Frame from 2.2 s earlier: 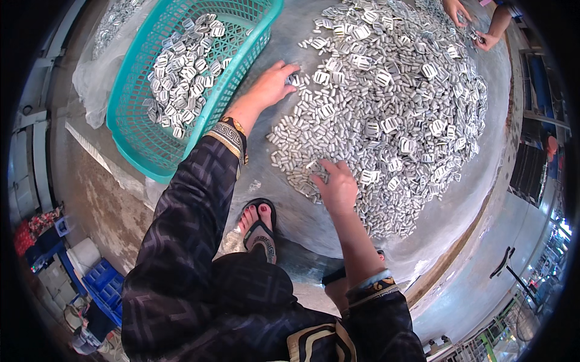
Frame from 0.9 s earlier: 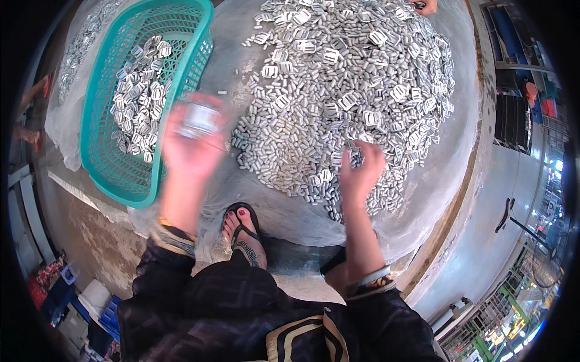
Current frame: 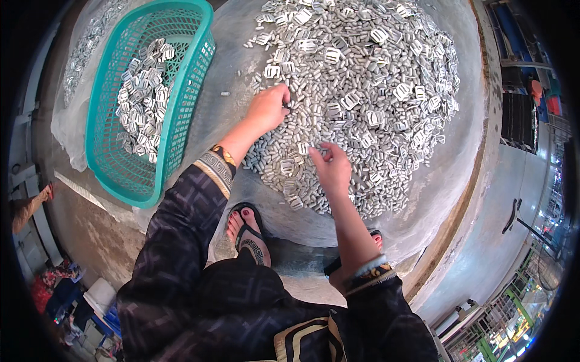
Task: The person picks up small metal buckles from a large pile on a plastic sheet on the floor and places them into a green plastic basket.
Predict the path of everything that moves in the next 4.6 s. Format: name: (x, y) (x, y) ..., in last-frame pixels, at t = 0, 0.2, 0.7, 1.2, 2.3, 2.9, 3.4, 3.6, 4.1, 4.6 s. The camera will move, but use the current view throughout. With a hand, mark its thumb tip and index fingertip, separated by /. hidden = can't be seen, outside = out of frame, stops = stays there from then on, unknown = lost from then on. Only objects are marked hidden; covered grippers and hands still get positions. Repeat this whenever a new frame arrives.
handful of silver buckles: (286, 105) (277, 124) (285, 142) (261, 149) (258, 146) (281, 187) (272, 172) (275, 178) hidden hidden
small bunch of silver buckles: (322, 151) (323, 151) (296, 188) (386, 184) (364, 192) (316, 176) (347, 196) (357, 190) (359, 191) (371, 193)
left hand: (285, 112)/(283, 103) (283, 134)/(287, 128) (289, 147)/(284, 139) (262, 144)/(258, 141) (265, 158)/(269, 145) (286, 205)/(288, 192) (280, 189)/(287, 177) (285, 194)/(292, 182) (285, 197)/(284, 187) (169, 85)/(155, 73)
right hand: (313, 154)/(323, 152) (312, 153)/(320, 154) (294, 190)/(298, 184) (376, 180)/(385, 179) (354, 192)/(360, 193) (308, 182)/(315, 173) (345, 197)/(342, 190) (357, 194)/(358, 186) (356, 199)/(364, 187) (362, 197)/(370, 192)

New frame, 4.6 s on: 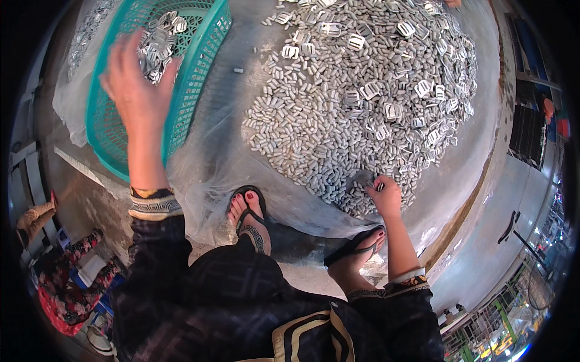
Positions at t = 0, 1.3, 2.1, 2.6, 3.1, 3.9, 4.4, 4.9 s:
handful of silver buckles: hidden hidden hidden hidden (288, 141) (300, 91) (281, 62) (279, 62)
handful of silver buckles: hidden hidden hidden hidden hidden hidden (355, 134) (372, 119)
left hand: (179, 57)/(164, 43) (318, 157)/(315, 128) (356, 115)/(372, 98) (310, 80)/(321, 53) (289, 147)/(292, 134) (301, 105)/(306, 96) (285, 59)/(277, 54) (292, 68)/(291, 62)
right hand: (369, 189)/(378, 185) (423, 174)/(430, 174) (351, 171)/(360, 167) (356, 117)/(377, 103) (364, 134)/(381, 121) (394, 131)/(413, 122) (340, 129)/(349, 128) (367, 109)/(369, 105)

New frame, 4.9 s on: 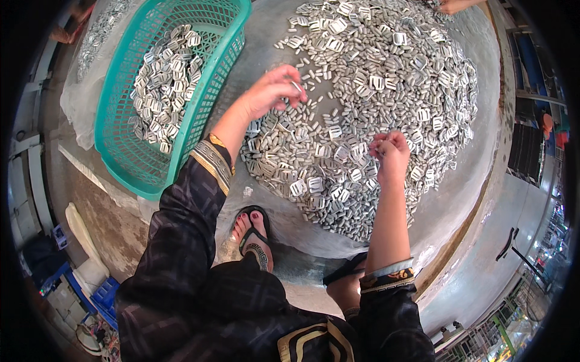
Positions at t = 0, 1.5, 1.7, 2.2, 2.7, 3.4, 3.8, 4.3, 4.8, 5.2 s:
handful of silver buckles: (295, 88) (332, 163) (328, 152) (256, 61) hidden hidden hidden hidden hidden hidden
handful of silver buckles: (379, 148) (370, 160) (386, 164) (368, 159) (374, 166) (353, 184) (329, 188) (291, 176) (303, 176) (307, 181)
small bunch of silver buckles: hidden hidden hidden hidden (287, 127) (303, 122) (296, 119) (278, 136) (262, 159) (276, 169)
left hand: (307, 95)/(307, 88) (324, 176)/(333, 159) (326, 167)/(329, 154) (248, 61)/(248, 50) (285, 129)/(287, 119) (300, 127)/(299, 120) (297, 131)/(301, 116) (286, 147)/(283, 135) (265, 166)/(255, 159) (271, 144)/(290, 134)
right hand: (376, 138)/(377, 134) (360, 166)/(371, 151) (374, 163)/(379, 163) (362, 164)/(368, 151) (374, 157)/(379, 161) (347, 172)/(352, 173) (322, 190)/(331, 187) (289, 185)/(293, 164) (299, 182)/(306, 168) (296, 187)/(303, 167)

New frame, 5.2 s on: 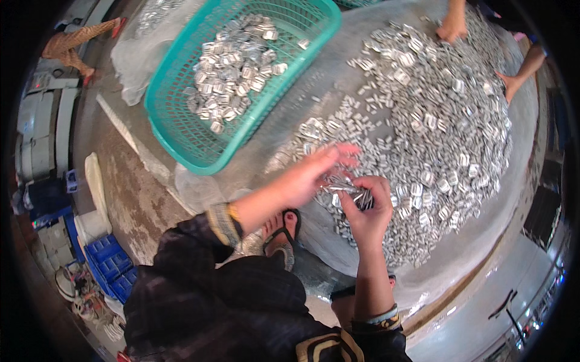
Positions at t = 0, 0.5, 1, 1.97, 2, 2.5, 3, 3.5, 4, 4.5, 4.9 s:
handful of silver buckles: (355, 195) (287, 107) hidden hidden hidden hidden hidden hidden hidden hidden hidden
handful of silver buckles: hidden hidden (416, 201) (414, 221) (415, 222) (431, 217) (394, 205) (414, 221) (393, 217) (374, 216) (401, 226)
small bunch of silver buckles: hidden hidden hidden (395, 168) (395, 188) (391, 151) (391, 161) (381, 173) (378, 179) (366, 184) (370, 198)
left hand: (337, 152)/(353, 148) (249, 86)/(284, 85) (351, 125)/(348, 119) (397, 188)/(398, 181) (392, 194)/(395, 186) (400, 165)/(402, 161) (399, 167)/(399, 167) (379, 186)/(380, 178) (376, 191)/(378, 184) (362, 198)/(366, 188) (362, 201)/(370, 196)
right hand: (343, 197)/(356, 181) (402, 194)/(420, 182) (412, 198)/(421, 199) (418, 210)/(420, 213) (420, 210)/(422, 213) (427, 209)/(428, 208) (388, 206)/(398, 200) (426, 215)/(422, 217) (386, 216)/(394, 215) (371, 222)/(375, 208) (402, 224)/(407, 213)

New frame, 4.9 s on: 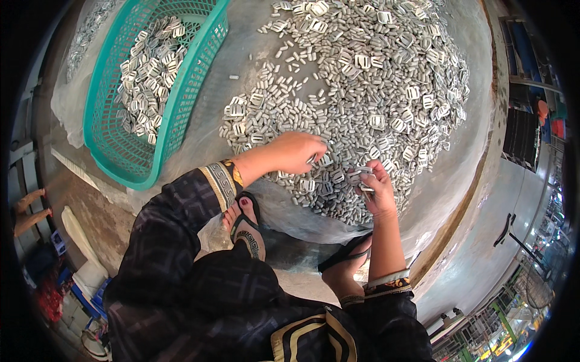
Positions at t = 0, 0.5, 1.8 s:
handful of silver buckles: (362, 178) (302, 154) hidden
small bunch of silver buckles: (318, 158) (290, 164) hidden
left hand: (310, 165)/(317, 157) (296, 128)/(313, 134) (201, 68)/(196, 58)
right hand: (361, 176)/(364, 163) (306, 161)/(313, 147) (394, 151)/(400, 151)

